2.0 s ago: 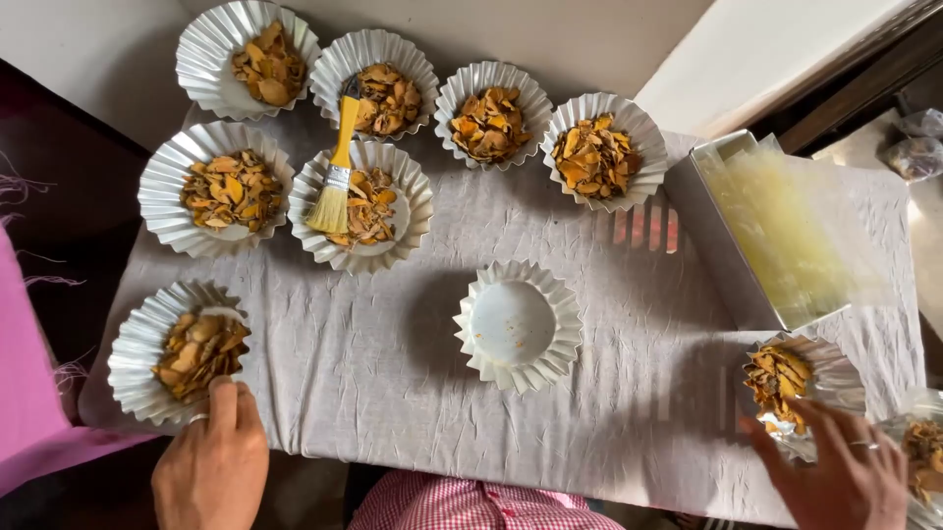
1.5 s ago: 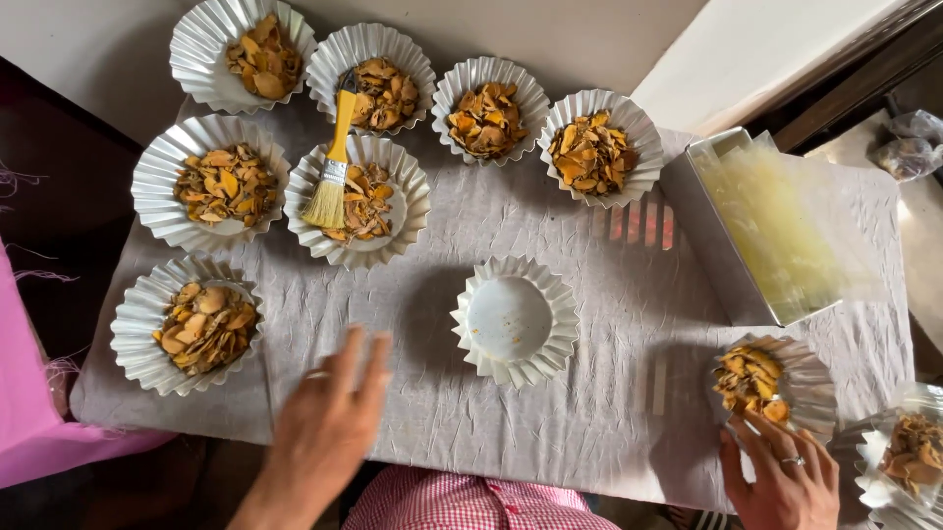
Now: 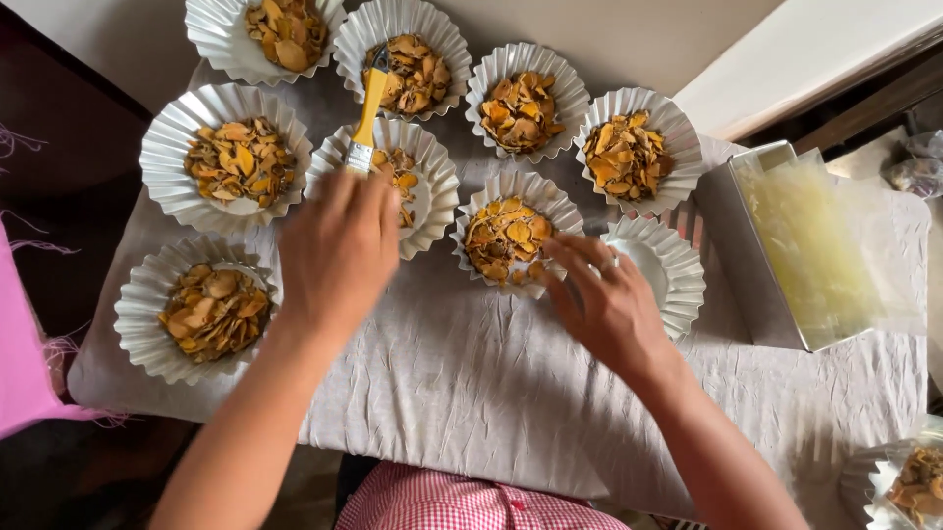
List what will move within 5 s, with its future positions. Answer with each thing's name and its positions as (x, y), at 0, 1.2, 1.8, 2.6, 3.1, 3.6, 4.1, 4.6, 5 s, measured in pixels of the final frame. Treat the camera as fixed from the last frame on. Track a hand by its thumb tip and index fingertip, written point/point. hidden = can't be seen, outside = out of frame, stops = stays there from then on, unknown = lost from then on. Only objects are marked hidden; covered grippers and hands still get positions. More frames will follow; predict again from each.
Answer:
yellow-handled brush: (364, 132) (396, 186) (396, 213) (425, 231) (450, 235) (429, 228) (461, 233) (429, 226) (432, 230)
dried orange slice: hidden (513, 225) (621, 247) (616, 282) (613, 304) stops
dried orange slice: hidden hidden hidden (527, 243) (633, 260) (632, 268) (631, 274) stops
dried orange slice: hidden hidden hidden hidden hidden hidden (525, 228) (579, 240) (620, 249)
left hand: (399, 191)/(387, 183) (428, 186)/(379, 158) (433, 208)/(403, 190) (452, 227)/(425, 200) (488, 232)/(469, 216) (465, 226)/(441, 210) (485, 229)/(472, 216) (469, 221)/(449, 205) (466, 219)/(446, 206)
right hand: (542, 275)/(541, 248) (518, 228)/(514, 219) (621, 246)/(620, 240) (526, 246)/(526, 232) (636, 267)/(637, 258) (520, 244)/(525, 226) (533, 235)/(523, 218) (632, 287)/(635, 259) (494, 245)/(509, 232)

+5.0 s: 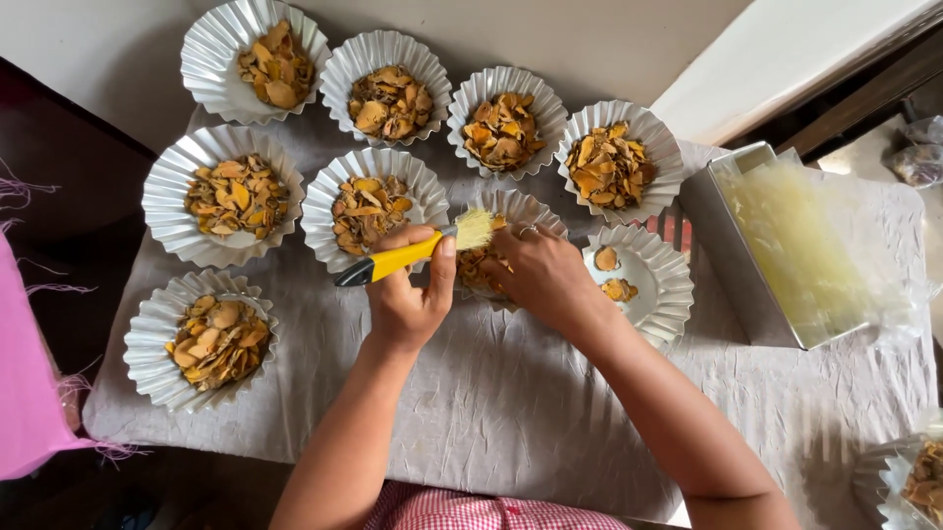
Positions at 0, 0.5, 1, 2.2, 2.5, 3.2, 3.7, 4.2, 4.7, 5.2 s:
yellow-handled brush: (417, 253) (434, 258) (398, 238) (417, 240) (401, 240) (410, 243) (413, 245) (420, 257) (411, 245) (392, 252)
dried orange slice: hidden (524, 233) (613, 262) hidden hidden hidden hidden hidden hidden hidden
left hand: (448, 241)/(427, 231) (471, 254)/(454, 242) (435, 237)/(416, 222) (449, 240)/(430, 225) (441, 237)/(421, 219) (446, 243)/(429, 229) (449, 241)/(428, 227) (460, 248)/(441, 233) (457, 239)/(435, 221) (432, 244)/(412, 229)
right hand: (483, 262)/(497, 249) (533, 226)/(527, 230) (624, 244)/(622, 241) (508, 272)/(507, 263) (529, 239)/(515, 226) (622, 293)/(617, 279) (491, 254)/(504, 245) (524, 230)/(518, 225) (620, 271)/(608, 265) (489, 263)/(499, 245)

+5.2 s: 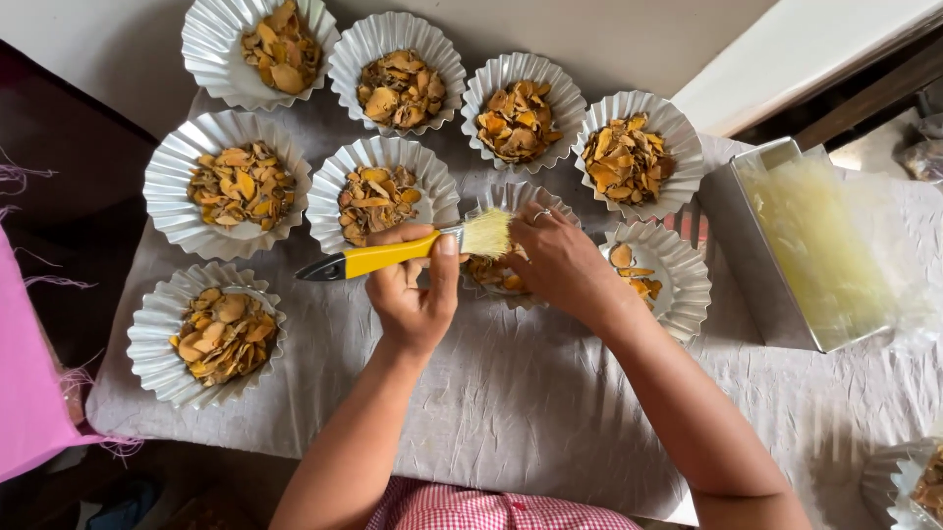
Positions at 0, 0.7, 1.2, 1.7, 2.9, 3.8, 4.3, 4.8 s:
yellow-handled brush: (408, 250) (453, 255) (436, 248) (410, 248) (425, 237) (413, 240) (447, 243) (448, 253)
left hand: (450, 242)/(430, 226) (481, 244)/(468, 233) (469, 234)/(455, 225) (445, 227)/(426, 220) (465, 235)/(449, 222) (458, 230)/(431, 209) (487, 242)/(469, 228) (483, 246)/(465, 232)
right hand: (503, 260)/(514, 241) (547, 248)/(539, 247) (642, 296)/(642, 288) (492, 274)/(497, 242) (645, 296)/(637, 279) (504, 258)/(509, 249) (543, 233)/(542, 226) (611, 246)/(608, 233)

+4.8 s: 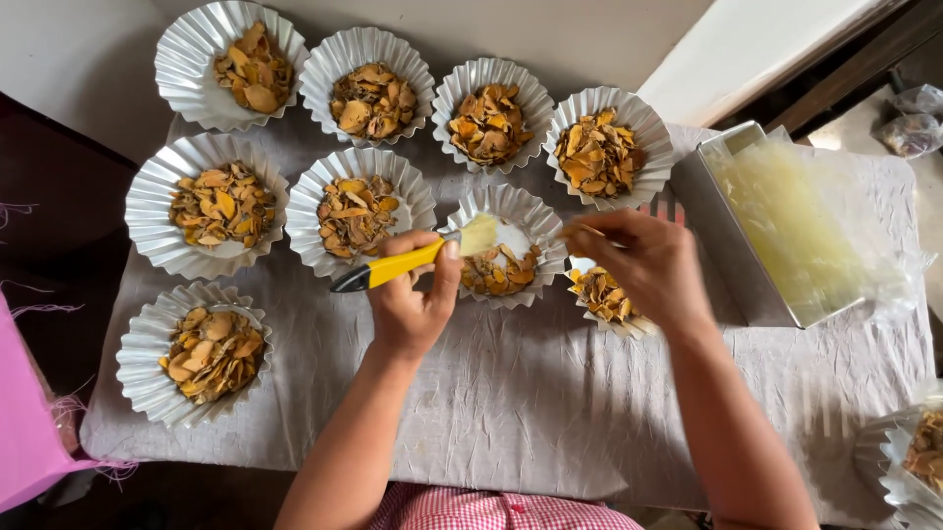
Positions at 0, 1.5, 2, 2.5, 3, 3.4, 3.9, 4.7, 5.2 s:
yellow-handled brush: (417, 258) (401, 246) (407, 262) (392, 237) (388, 238) (471, 248) (402, 242) (438, 262) (406, 246)
left hand: (451, 248)/(433, 236) (437, 237)/(417, 222) (451, 255)/(433, 242) (432, 233)/(422, 225) (437, 233)/(421, 222) (495, 249)/(489, 239) (432, 228)/(418, 215) (471, 255)/(456, 242) (438, 237)/(423, 222)
right hand: (576, 239)/(573, 227) (475, 256)/(481, 240) (518, 234)/(507, 225) (519, 251)/(503, 239) (604, 278)/(604, 269) (588, 271)/(582, 245) (490, 266)/(488, 253) (510, 248)/(503, 234) (628, 280)/(626, 258)

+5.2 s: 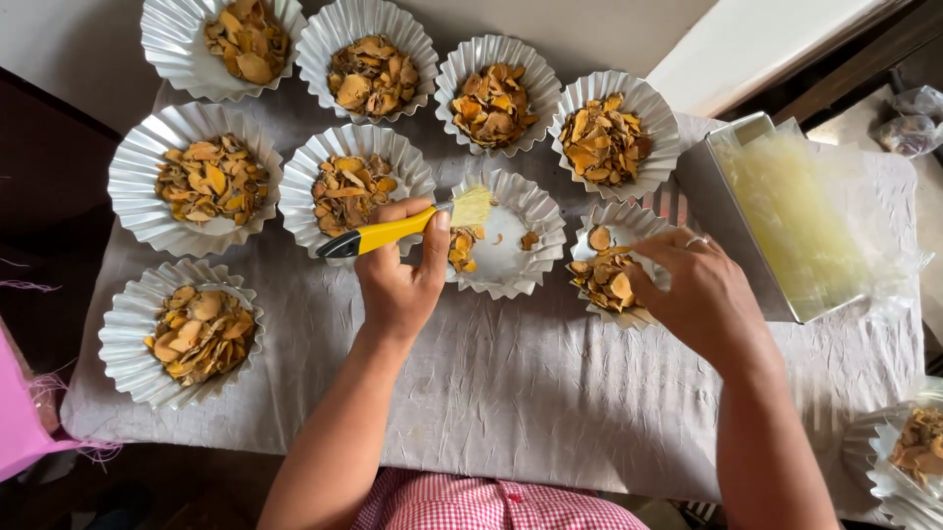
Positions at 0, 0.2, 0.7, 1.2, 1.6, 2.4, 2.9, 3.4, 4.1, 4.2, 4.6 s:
yellow-handled brush: (408, 227) (389, 222) (380, 222) (405, 229) (398, 236) (382, 224) (383, 230) (396, 226) (496, 186) (469, 181) (464, 203)
left hand: (441, 218)/(426, 202) (419, 207)/(402, 192) (413, 205)/(393, 190) (438, 217)/(424, 203) (440, 227)/(430, 214) (416, 206)/(398, 193) (423, 216)/(404, 202) (437, 218)/(421, 205) (515, 195)/(494, 210) (491, 189)/(469, 198) (479, 214)/(468, 214)
right hand: (632, 270)/(630, 247) (520, 257)/(525, 219) (468, 236)/(467, 231) (510, 230)/(506, 224) (600, 249)/(603, 237) (450, 242)/(476, 218) (483, 236)/(482, 214) (532, 217)/(529, 209) (537, 288)/(535, 272) (528, 288)/(529, 276) (502, 299)/(511, 293)

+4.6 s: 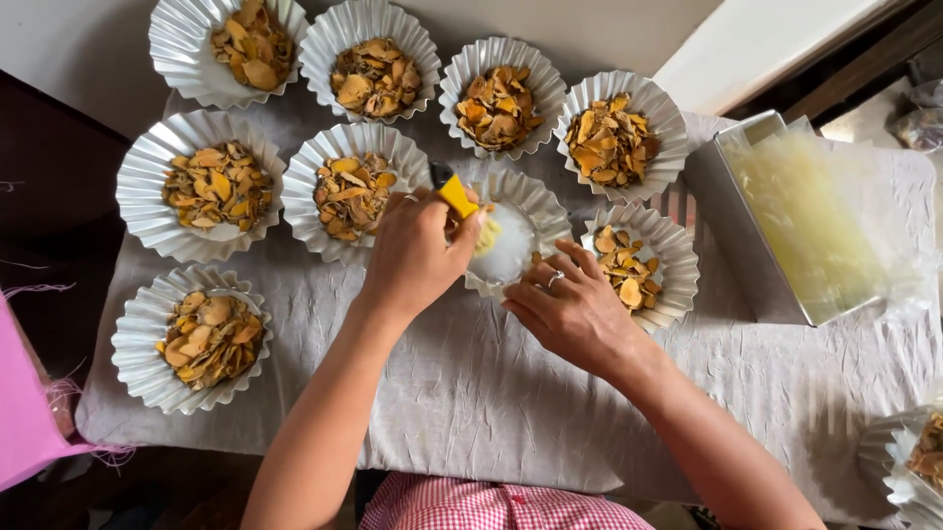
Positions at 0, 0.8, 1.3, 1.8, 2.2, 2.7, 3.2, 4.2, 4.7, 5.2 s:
yellow-handled brush: (464, 206) (416, 213) (393, 208) (386, 208) (362, 215) (384, 213) (412, 216) (391, 212) (380, 210) (377, 210)
fluted metal tin: (508, 234) (496, 219) stops
dried orange slices: hidden hidden hidden (449, 229) (463, 219) (527, 198) (624, 259) hidden hidden hidden
left hand: (479, 217)/(468, 217) (442, 209)/(432, 194) (414, 199)/(405, 179) (407, 199)/(399, 178) (395, 205)/(385, 179) (417, 210)/(415, 192) (432, 210)/(423, 189) (410, 201)/(398, 179) (401, 198)/(390, 181) (397, 197)/(382, 176)
right hand: (503, 301)/(512, 295) (507, 244)/(499, 233) (478, 235)/(495, 203) (450, 233)/(455, 221) (474, 219)/(472, 204) (529, 211)/(526, 203) (592, 244)/(586, 235) (479, 227)/(477, 199) (459, 231)/(464, 210) (467, 229)/(473, 223)

